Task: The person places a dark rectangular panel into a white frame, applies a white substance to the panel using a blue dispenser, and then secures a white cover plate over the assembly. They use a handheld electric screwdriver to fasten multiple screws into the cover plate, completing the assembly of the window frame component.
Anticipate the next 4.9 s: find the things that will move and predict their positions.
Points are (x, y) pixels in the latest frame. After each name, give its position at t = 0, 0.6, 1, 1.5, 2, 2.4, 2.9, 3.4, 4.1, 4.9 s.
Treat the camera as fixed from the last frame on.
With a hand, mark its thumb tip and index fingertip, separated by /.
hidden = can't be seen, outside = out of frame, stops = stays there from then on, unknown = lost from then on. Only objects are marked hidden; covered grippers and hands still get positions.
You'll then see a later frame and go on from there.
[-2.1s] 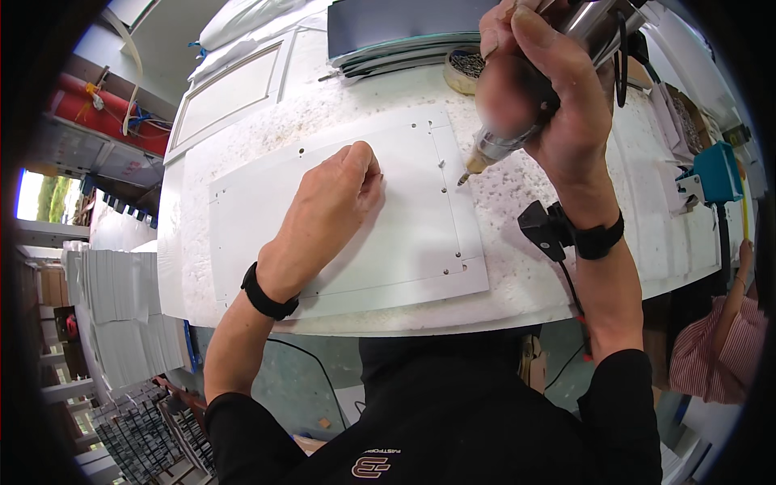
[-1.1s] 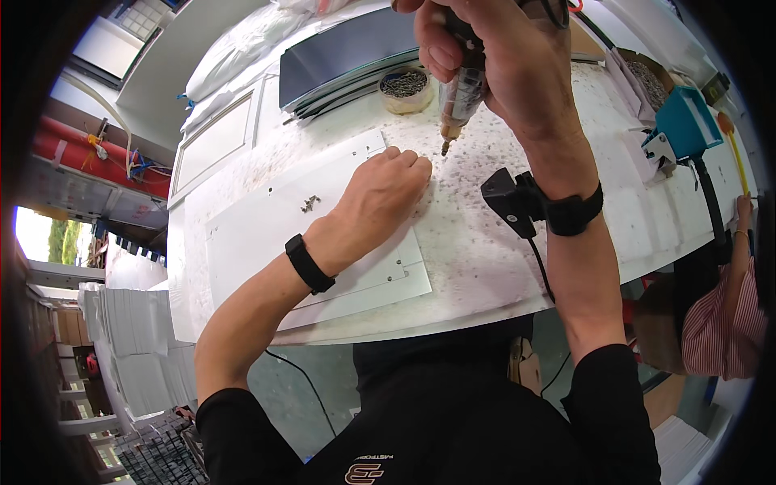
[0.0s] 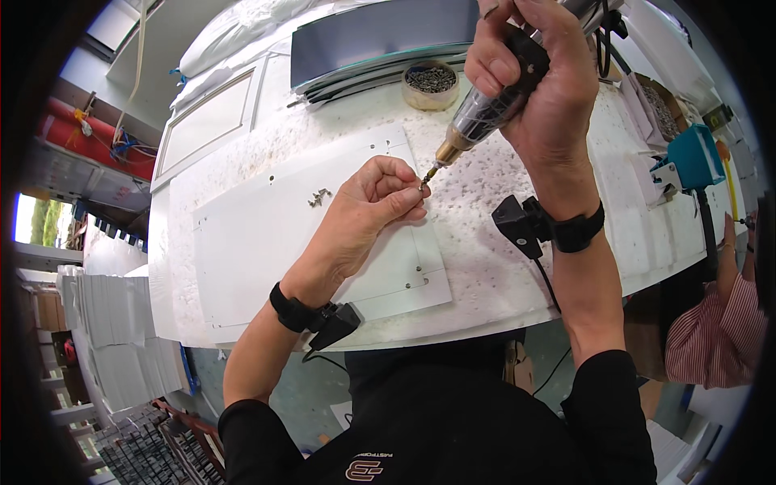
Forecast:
handheld electric screwdriver: (509, 82) (506, 84) (400, 66) (381, 60) (422, 54) (452, 45) (466, 39) (493, 27) (461, 38) (447, 41)
small metal screw: (422, 187) (421, 186) (394, 149) (389, 146) hidden hidden hidden hidden hidden hidden
left hand: (416, 187)/(412, 178) (413, 187)/(409, 176) (384, 156)/(387, 143) (377, 154)/(382, 136) (388, 161)/(381, 157) (379, 161)/(375, 154) (382, 153)/(379, 146) (430, 137)/(424, 133) (390, 158)/(383, 150) (388, 163)/(385, 153)
right hand: outside/(507, 6) outside/(507, 5) outside (328, 14)/(336, 24) outside outside outside outside outside outside

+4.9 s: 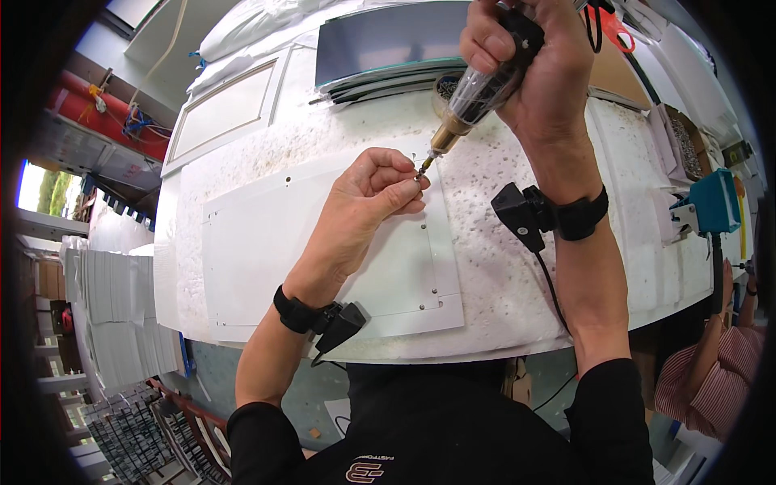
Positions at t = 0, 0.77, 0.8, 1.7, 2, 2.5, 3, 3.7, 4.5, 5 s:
handheld electric screwdriver: (497, 63) (409, 73) (407, 74) (412, 87) (405, 96) (407, 117) (324, 238) (213, 320) (169, 341) (159, 354)
small metal screw: (418, 177) (411, 164) (410, 164) (405, 168) stops
small metal screw: hidden hidden hidden hidden hidden (348, 197) (341, 278) (364, 284) stops
left hand: (414, 179)/(410, 167) (398, 167)/(407, 164) (397, 168)/(406, 164) (337, 170)/(346, 158) (326, 207)/(326, 195) (330, 207)/(325, 202) (300, 301)/(301, 294) (294, 324)/(292, 312) stops
right hand: outside (339, 46)/(343, 57) (338, 46)/(342, 58) (345, 32)/(357, 51) outside/(377, 38) outside/(366, 16) (288, 58)/(254, 117) (150, 251)/(143, 265) (147, 330)/(149, 308) (149, 354)/(146, 321)

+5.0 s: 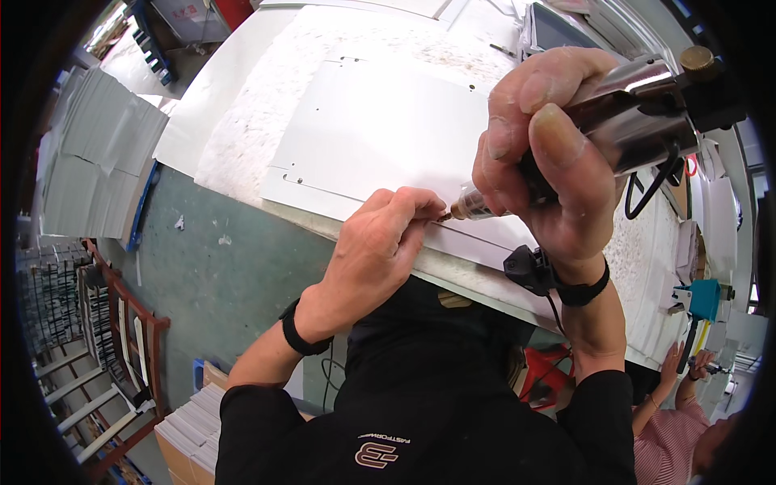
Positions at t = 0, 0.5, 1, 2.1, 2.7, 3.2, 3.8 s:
handheld electric screwdriver: (588, 136) (554, 132) (574, 150) (692, 190) (673, 197) (680, 151) (653, 90)
small metal screw: (438, 219) (439, 223) (479, 233) stops
small metal screw: hidden hidden hidden (499, 136) (479, 138) (460, 141) (473, 149)
left hand: (418, 224)/(433, 205) (397, 246)/(416, 210) (395, 235)/(418, 214) (522, 136)/(526, 131) (530, 147)/(529, 141) (492, 133)/(488, 124) (497, 129)/(495, 118)
right hand: (585, 118)/(550, 70) (491, 132)/(501, 116) (532, 133)/(515, 111) (703, 163)/(685, 156) (692, 169)/(680, 166) (708, 127)/(692, 110) (678, 64)/(661, 51)

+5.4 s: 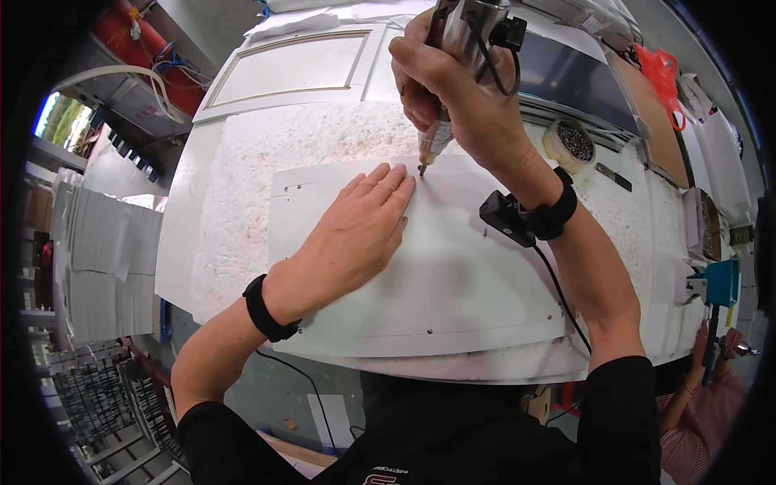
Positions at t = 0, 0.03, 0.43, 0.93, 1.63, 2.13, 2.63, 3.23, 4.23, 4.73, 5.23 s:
handheld electric screwdriver: (455, 75) (453, 76) (426, 75) (622, 147) (629, 152) (624, 167) (402, 260) (228, 326) (241, 308) (222, 321) (195, 315)
small metal screw: hidden hidden hidden hidden hidden hidden (365, 308) (336, 303) (335, 301) (331, 299) (325, 284)
left hand: (395, 221)/(407, 177) (394, 222)/(406, 178) (396, 226)/(409, 178) (471, 239)/(482, 229) (472, 236)/(464, 225) (438, 262)/(433, 251) (335, 333)/(337, 327) (298, 338)/(296, 329) (296, 339)/(289, 324) (291, 337)/(284, 322) (285, 316)/(275, 308)
right hand: (394, 52)/(407, 68) (391, 56)/(406, 72) (372, 62)/(384, 76) (631, 65)/(604, 87) (649, 82)/(619, 98) (667, 103)/(633, 88) (496, 78)/(341, 116) (149, 235)/(136, 263) (193, 231)/(162, 251) (163, 246)/(146, 277) (146, 295)/(176, 304)

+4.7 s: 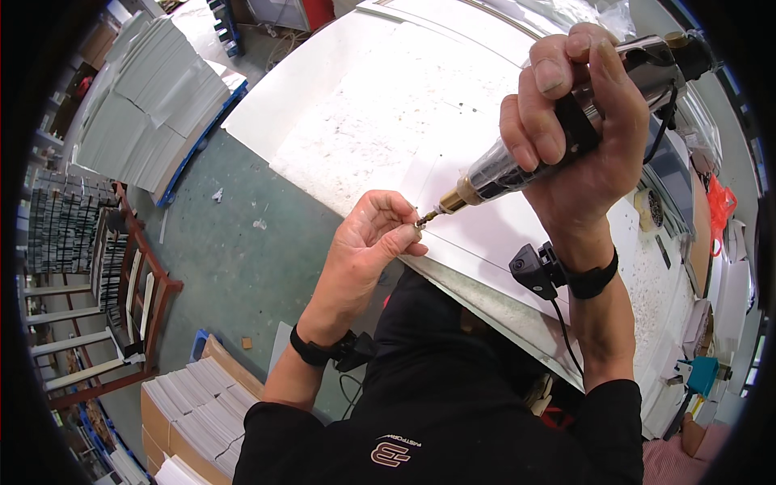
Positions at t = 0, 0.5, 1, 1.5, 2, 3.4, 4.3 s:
handheld electric screwdriver: (567, 131) (503, 107) (482, 104) (450, 106) (711, 206) (698, 234) (673, 203)
small metal screw: (418, 224) (417, 208) (414, 212) hidden hidden (417, 209) (417, 209)
small metal screw: hidden hidden hidden hidden hidden (541, 255) (508, 247)
left hand: (414, 225)/(409, 209) (405, 206)/(405, 192) (399, 232)/(406, 216) (405, 244)/(415, 231) (544, 232)/(547, 226) (534, 254)/(525, 237) (500, 247)/(494, 229)
right hand: (617, 64)/(570, 47) (459, 45)/(453, 84) (405, 67)/(412, 101) (349, 147)/(380, 147) (743, 159)/(719, 158) (742, 209)/(731, 195) (726, 164)/(702, 146)

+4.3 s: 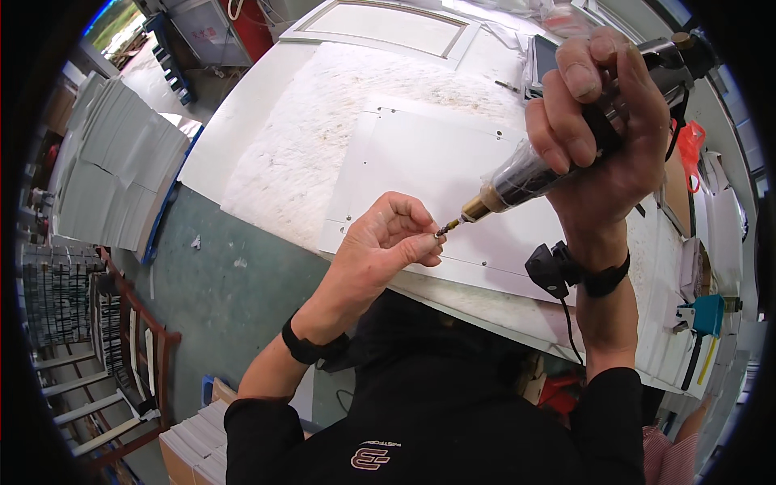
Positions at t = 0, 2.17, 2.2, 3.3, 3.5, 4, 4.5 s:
handheld electric screwdriver: (582, 136) (680, 157) (679, 156) (658, 168) (640, 156) (617, 146) (592, 131)
small metal screw: (438, 234) hidden hidden (365, 164) stops
small metal screw: hidden hidden hidden (496, 217) (478, 218) (466, 220) (453, 219)
left hand: (431, 236)/(424, 220) (535, 179)/(540, 173) (535, 179)/(539, 173) (494, 217)/(484, 212) (474, 221)/(466, 212) (461, 226)/(452, 211) (448, 224)/(438, 209)
right hand: (641, 68)/(595, 56) (699, 116)/(678, 124) (698, 115)/(679, 123) (701, 134)/(683, 119) (684, 117)/(663, 103) (662, 103)/(632, 84) (642, 79)/(606, 62)

